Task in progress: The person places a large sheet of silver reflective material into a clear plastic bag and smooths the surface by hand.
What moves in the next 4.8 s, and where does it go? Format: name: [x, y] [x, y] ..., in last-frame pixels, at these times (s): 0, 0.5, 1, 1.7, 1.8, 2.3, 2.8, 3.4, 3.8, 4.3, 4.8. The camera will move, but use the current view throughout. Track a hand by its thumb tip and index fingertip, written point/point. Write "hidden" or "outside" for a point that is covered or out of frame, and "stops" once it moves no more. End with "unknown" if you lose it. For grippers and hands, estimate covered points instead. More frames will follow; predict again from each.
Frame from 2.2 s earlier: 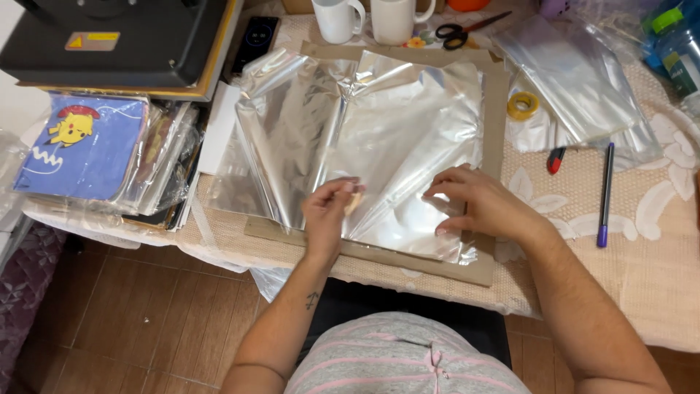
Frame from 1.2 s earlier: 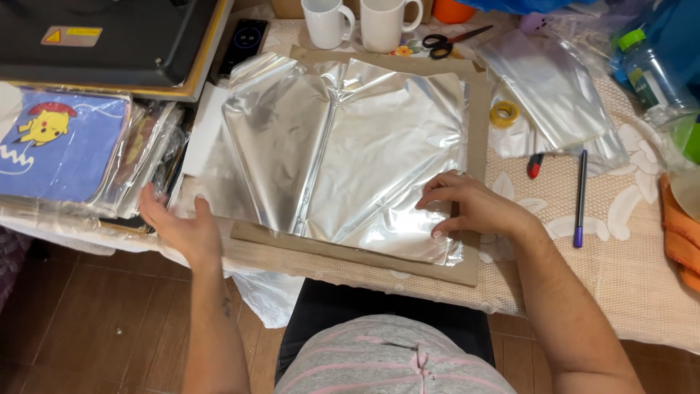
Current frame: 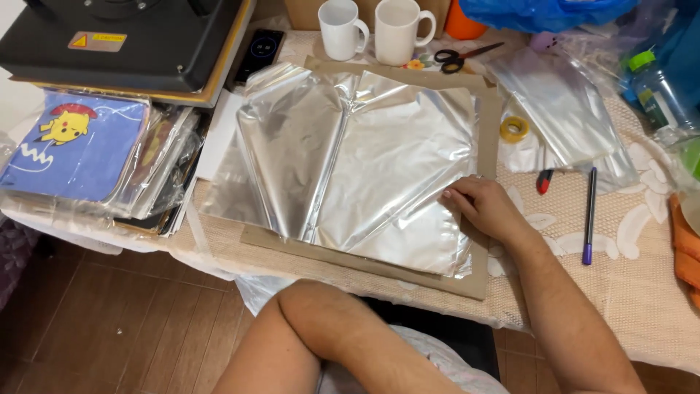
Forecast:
right hand: [446, 193]/[444, 197] [450, 195]/[446, 198] [447, 203]/[447, 201] [433, 222]/[434, 191] [433, 223]/[435, 191] [432, 241]/[428, 208] [441, 227]/[443, 174] [456, 197]/[451, 179] [454, 196]/[448, 180] [454, 194]/[445, 187] [432, 218]/[424, 213]

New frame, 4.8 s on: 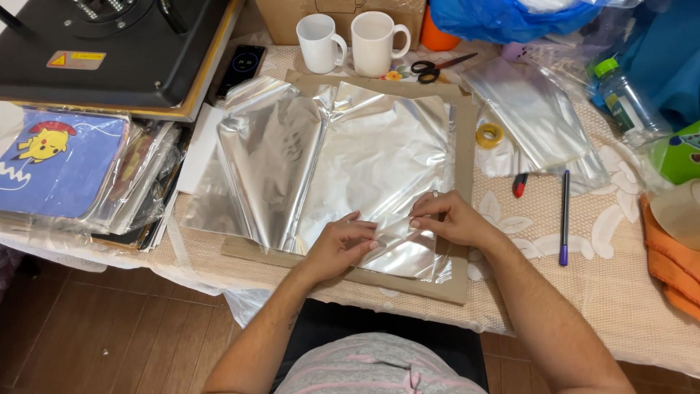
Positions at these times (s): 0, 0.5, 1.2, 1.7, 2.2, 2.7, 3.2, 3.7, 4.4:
left hand: [379, 246]/[380, 243] [379, 250]/[380, 247] [394, 250]/[375, 148] [395, 264]/[393, 164] [403, 269]/[411, 192] [397, 255]/[391, 230] [388, 232]/[389, 232] [387, 223]/[396, 168] [380, 210]/[373, 161]
right hand: [411, 225]/[404, 220] [411, 230]/[406, 221] [443, 243]/[463, 140] [460, 249]/[443, 162] [415, 261]/[411, 247] [411, 223]/[409, 223] [422, 257]/[414, 241] [420, 247]/[407, 224] [425, 271]/[408, 247]

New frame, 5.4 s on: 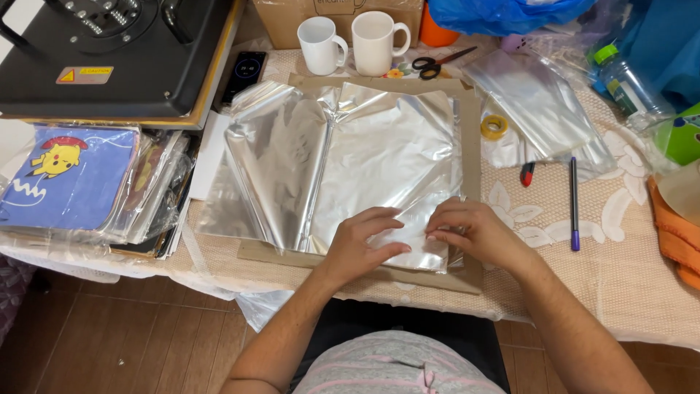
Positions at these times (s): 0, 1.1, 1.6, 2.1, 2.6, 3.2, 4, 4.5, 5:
left hand: [406, 244]/[403, 225] [392, 239]/[396, 231] [368, 215]/[370, 192] [390, 242]/[394, 236] [373, 220]/[373, 200] [389, 239]/[391, 236] [402, 261]/[400, 248] [391, 236]/[389, 230] [376, 224]/[380, 204]
right hand: [428, 238]/[426, 234] [418, 222]/[419, 219] [427, 266]/[422, 251] [419, 229]/[419, 225] [432, 266]/[429, 254] [426, 227]/[425, 221] [419, 247]/[420, 245] [424, 239]/[425, 218] [420, 230]/[417, 228]

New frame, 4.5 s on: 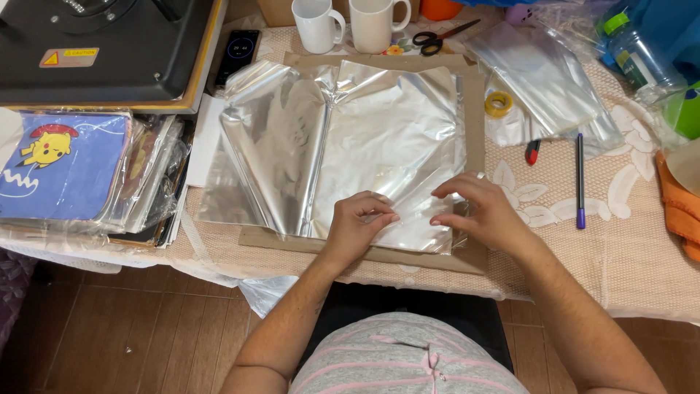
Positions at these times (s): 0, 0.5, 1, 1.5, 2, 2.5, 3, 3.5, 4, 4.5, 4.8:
left hand: [398, 218]/[396, 212] [382, 206]/[386, 186] [389, 204]/[388, 203] [407, 238]/[410, 224] [396, 214]/[395, 214] [388, 214]/[403, 202] [405, 235]/[408, 229] [386, 206]/[381, 200] [406, 237]/[409, 229] [410, 249]/[408, 237] [409, 247]/[407, 237]
right hand: [433, 220]/[433, 198] [428, 211]/[425, 209] [442, 196]/[442, 195] [435, 239]/[431, 235] [442, 216]/[441, 207] [434, 247]/[432, 240] [430, 221]/[429, 221] [439, 248]/[434, 236] [438, 253]/[431, 241] [436, 237]/[436, 234] [435, 248]/[430, 239]

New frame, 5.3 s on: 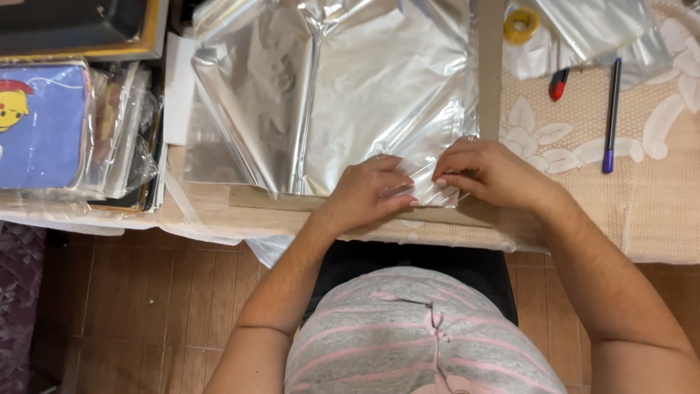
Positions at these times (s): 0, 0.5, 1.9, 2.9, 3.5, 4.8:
left hand: [415, 202]/[411, 188] [406, 184]/[410, 184] [401, 174]/[399, 163] [192, 180]/[140, 168] [424, 210]/[425, 189] [416, 194]/[422, 184]
right hand: [435, 184]/[432, 181] [429, 174]/[426, 160] [452, 138]/[443, 135] [435, 158]/[432, 124] [446, 191]/[441, 182] [447, 184]/[435, 180]

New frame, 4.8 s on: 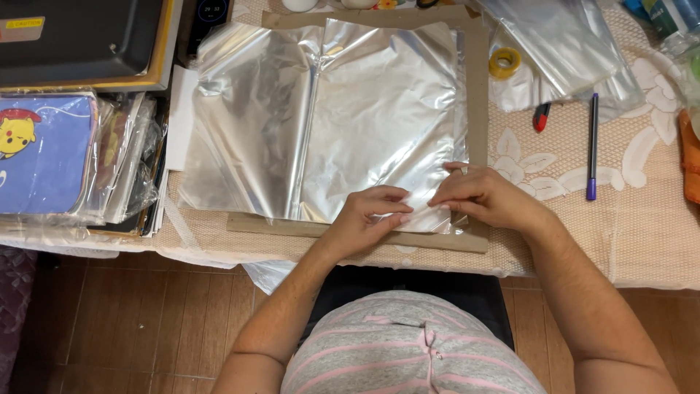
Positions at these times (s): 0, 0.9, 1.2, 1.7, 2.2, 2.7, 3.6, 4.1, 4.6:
left hand: [407, 219]/[413, 210] [403, 202]/[405, 195] [389, 190]/[382, 187] [396, 198]/[409, 182] [399, 198]/[379, 201] [401, 200]/[379, 206] [409, 206]/[410, 194] [405, 200]/[397, 189] [398, 227]/[425, 203]
right hand: [437, 210]/[425, 206] [434, 203]/[438, 186] [438, 202]/[432, 199] [436, 199]/[427, 190] [427, 230]/[420, 216] [427, 225]/[423, 219] [425, 192]/[421, 192] [418, 182]/[416, 177] [421, 180]/[417, 178]

